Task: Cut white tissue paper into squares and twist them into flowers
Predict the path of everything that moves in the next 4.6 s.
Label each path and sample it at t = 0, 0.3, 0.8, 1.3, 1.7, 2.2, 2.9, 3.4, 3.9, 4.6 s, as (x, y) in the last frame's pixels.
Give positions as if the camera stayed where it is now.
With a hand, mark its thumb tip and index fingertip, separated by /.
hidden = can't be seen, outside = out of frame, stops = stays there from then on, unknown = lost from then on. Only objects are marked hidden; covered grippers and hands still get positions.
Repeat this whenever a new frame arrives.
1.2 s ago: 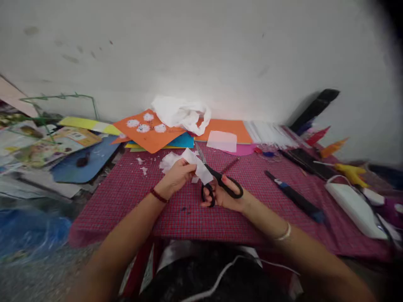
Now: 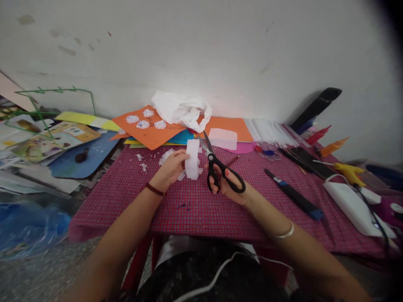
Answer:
black-handled scissors: (219, 166) (219, 168) (216, 171) (212, 170) (213, 167) (215, 170) (210, 168) (208, 169) (213, 171) (209, 172)
white tissue paper strip: (192, 159) (180, 153) (184, 150) (189, 152) (185, 154) (177, 152) (186, 155) (186, 156) (180, 147) (185, 153)
left hand: (191, 156)/(189, 156) (181, 151)/(178, 148) (184, 152)/(184, 150) (187, 156)/(186, 155) (185, 155)/(184, 156) (180, 152)/(181, 150) (187, 160)/(190, 157) (188, 160)/(191, 158) (182, 151)/(180, 151) (190, 156)/(186, 157)
right hand: (225, 170)/(208, 168) (222, 176)/(215, 176) (216, 179)/(209, 175) (213, 175)/(211, 177) (213, 170)/(214, 173) (220, 174)/(214, 176) (215, 170)/(207, 173) (211, 172)/(209, 175) (216, 175)/(210, 175) (209, 174)/(209, 176)

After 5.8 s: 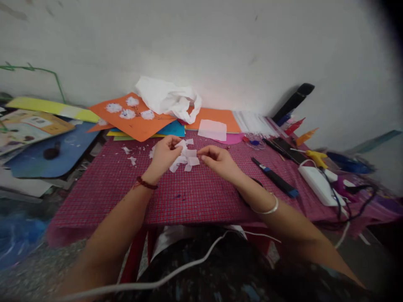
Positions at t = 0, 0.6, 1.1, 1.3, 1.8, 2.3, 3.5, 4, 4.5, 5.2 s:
white tissue paper strip: (182, 146) (191, 149) (192, 151) (193, 151) (185, 143) (174, 141) hidden hidden hidden hidden
left hand: (184, 148)/(182, 143) (192, 155)/(190, 149) (190, 149)/(186, 152) (192, 153)/(187, 156) (182, 146)/(179, 147) (169, 144)/(169, 144) (192, 155)/(190, 157) (193, 154)/(189, 157) (191, 153)/(188, 155) (189, 154)/(189, 158)
right hand: (201, 157)/(198, 156) (191, 150)/(194, 150) (193, 149)/(197, 151) (193, 150)/(197, 151) (195, 143)/(196, 143) (195, 161)/(190, 158) (195, 151)/(198, 151) (192, 153)/(194, 150) (193, 150)/(196, 153) (192, 154)/(193, 156)

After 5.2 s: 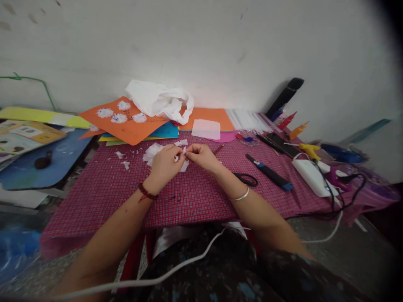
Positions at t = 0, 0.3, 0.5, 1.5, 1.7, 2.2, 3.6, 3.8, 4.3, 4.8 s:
small white tissue square: (184, 151) (189, 145) (195, 141) (194, 137) (191, 141) (181, 149) (212, 165) (212, 164) (185, 151) (181, 150)
left hand: (182, 155)/(183, 159) (166, 147)/(168, 149) (153, 141)/(154, 144) (169, 149)/(171, 150) (174, 150)/(177, 146) (178, 151)/(175, 156) (167, 149)/(166, 144) (170, 151)/(172, 147) (182, 157)/(185, 149) (178, 151)/(178, 151)
right hand: (185, 154)/(186, 156) (193, 146)/(195, 148) (196, 144)/(197, 146) (196, 141)/(196, 141) (192, 145)/(192, 144) (183, 152)/(180, 146) (213, 165)/(213, 166) (213, 162)/(214, 164) (189, 152)/(185, 149) (187, 151)/(186, 151)

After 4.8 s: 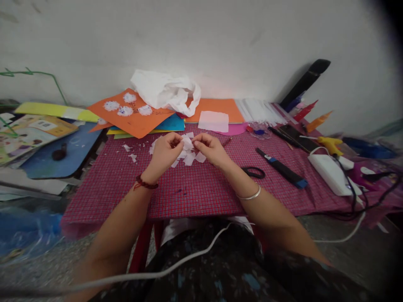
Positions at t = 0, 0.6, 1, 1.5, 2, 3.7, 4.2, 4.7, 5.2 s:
small white tissue square: (187, 143) (193, 145) (191, 148) (191, 148) (191, 147) (198, 126) (197, 131) hidden hidden
left hand: (183, 144)/(183, 145) (190, 147)/(187, 149) (192, 147)/(184, 150) (193, 151)/(187, 152) (191, 150)/(191, 148) (166, 132)/(164, 146) (159, 127)/(164, 139) (168, 136)/(169, 143) (186, 137)/(185, 140)
right hand: (193, 144)/(192, 144) (191, 146)/(193, 148) (191, 149)/(192, 152) (192, 150)/(191, 153) (191, 149)/(193, 153) (198, 124)/(200, 125) (199, 132)/(196, 132) (273, 134)/(266, 131) (273, 141)/(267, 140)

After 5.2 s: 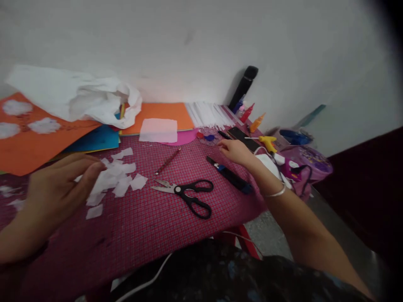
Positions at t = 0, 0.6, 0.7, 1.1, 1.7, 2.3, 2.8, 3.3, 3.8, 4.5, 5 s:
white tissue paper sheet: (159, 130) (159, 130) (159, 130) (155, 130) (117, 198) (136, 174) (135, 178) (137, 181) (142, 178) (145, 207) (114, 169)
left hand: (98, 166)/(103, 167) (104, 171)/(107, 180) unknown
right hand: (220, 148)/(216, 147) (182, 133)/(180, 134) (176, 129)/(177, 131) (160, 118)/(158, 111) (107, 178)/(101, 164) (139, 173)/(142, 165) (146, 176)/(147, 172) (149, 169)/(150, 170) (153, 168)/(151, 168) (150, 198)/(141, 205) (189, 195)/(179, 186)

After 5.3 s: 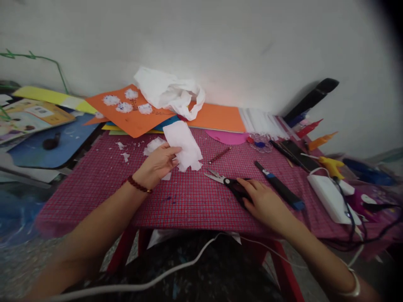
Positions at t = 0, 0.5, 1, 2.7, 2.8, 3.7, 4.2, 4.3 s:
black-handled scissors: (233, 186) (236, 185) (214, 168) (211, 170) stops
white tissue paper sheet: (183, 145) (171, 131) (173, 130) (180, 144) (180, 146) (188, 152) (195, 161) (196, 162)
left hand: (184, 149)/(182, 142) (166, 135)/(161, 131) (170, 136)/(169, 133) (180, 143)/(178, 141) (181, 144)/(179, 141) (180, 141)/(179, 141) (188, 149)/(184, 149) (190, 150)/(188, 150)
right hand: (245, 197)/(235, 180) (233, 197)/(224, 171) (209, 180)/(201, 158) (211, 180)/(201, 166) (212, 180)/(201, 168) (206, 180)/(201, 169) stops

